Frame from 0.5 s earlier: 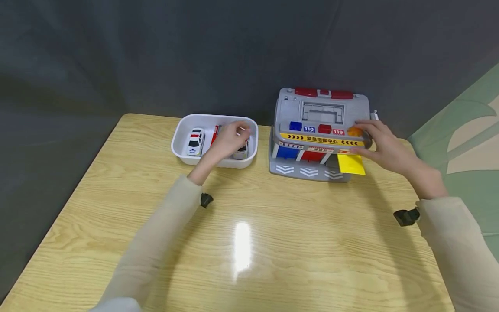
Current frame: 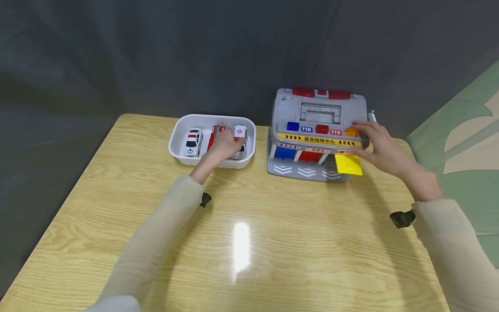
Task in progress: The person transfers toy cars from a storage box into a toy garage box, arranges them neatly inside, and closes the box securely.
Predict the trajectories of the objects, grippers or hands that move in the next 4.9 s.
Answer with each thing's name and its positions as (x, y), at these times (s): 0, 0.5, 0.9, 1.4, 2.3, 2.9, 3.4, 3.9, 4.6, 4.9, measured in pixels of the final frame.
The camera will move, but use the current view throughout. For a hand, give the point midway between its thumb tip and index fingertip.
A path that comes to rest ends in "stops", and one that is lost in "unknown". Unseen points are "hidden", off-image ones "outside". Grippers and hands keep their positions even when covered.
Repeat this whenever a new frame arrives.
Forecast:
white toy ambulance: (240, 139) (242, 137) (244, 138) (246, 140) (249, 141) (247, 142) (247, 134) (252, 143) (265, 163) (272, 174)
left hand: (245, 141) (247, 143) (245, 141) (246, 141) (249, 150) (247, 149) (248, 141) (251, 149) (263, 170) (270, 180)

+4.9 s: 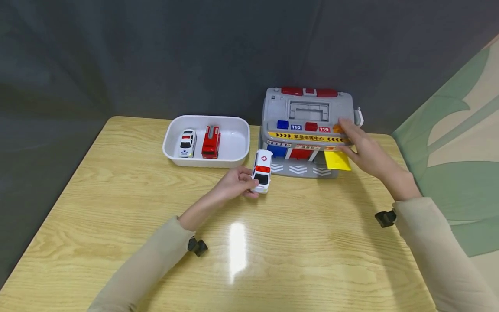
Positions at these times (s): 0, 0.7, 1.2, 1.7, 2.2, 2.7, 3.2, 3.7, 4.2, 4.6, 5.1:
white toy ambulance: (262, 171) (275, 177) (284, 179) (293, 183) (310, 182) (318, 180) (326, 180) (327, 178) (328, 176) (327, 174) (327, 172)
left hand: (262, 178) (275, 186) (284, 189) (294, 194) (310, 194) (319, 192) (327, 190) (328, 187) (329, 183) stops

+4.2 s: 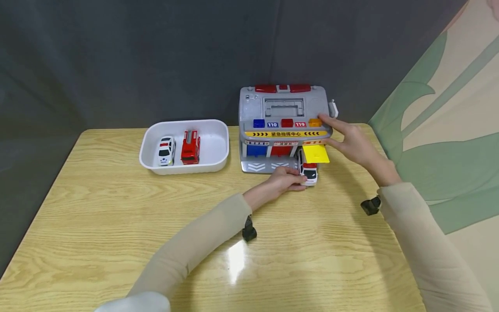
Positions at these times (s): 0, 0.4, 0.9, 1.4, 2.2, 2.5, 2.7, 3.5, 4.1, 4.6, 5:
white toy ambulance: (309, 171) (308, 168) (307, 167) (307, 165) (301, 155) stops
left hand: (310, 177) (311, 175) (311, 176) (312, 175) (311, 168) (309, 164) (309, 164) (306, 162) (307, 162) (302, 165) (283, 155)

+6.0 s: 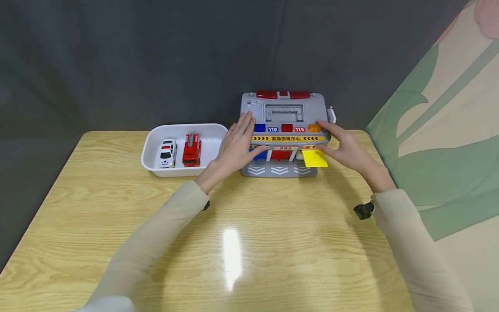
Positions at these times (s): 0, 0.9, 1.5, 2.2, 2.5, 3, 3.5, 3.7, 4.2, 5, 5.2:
yellow toy garage door: (315, 159) (309, 162) (305, 159) (303, 158) (302, 158) (301, 156) (300, 156) (300, 156) (299, 156) (303, 155) (303, 155)
right hand: (323, 135) (309, 141) (307, 141) (306, 139) (306, 139) (306, 137) (306, 137) (306, 137) (306, 136) (319, 136) (323, 138)

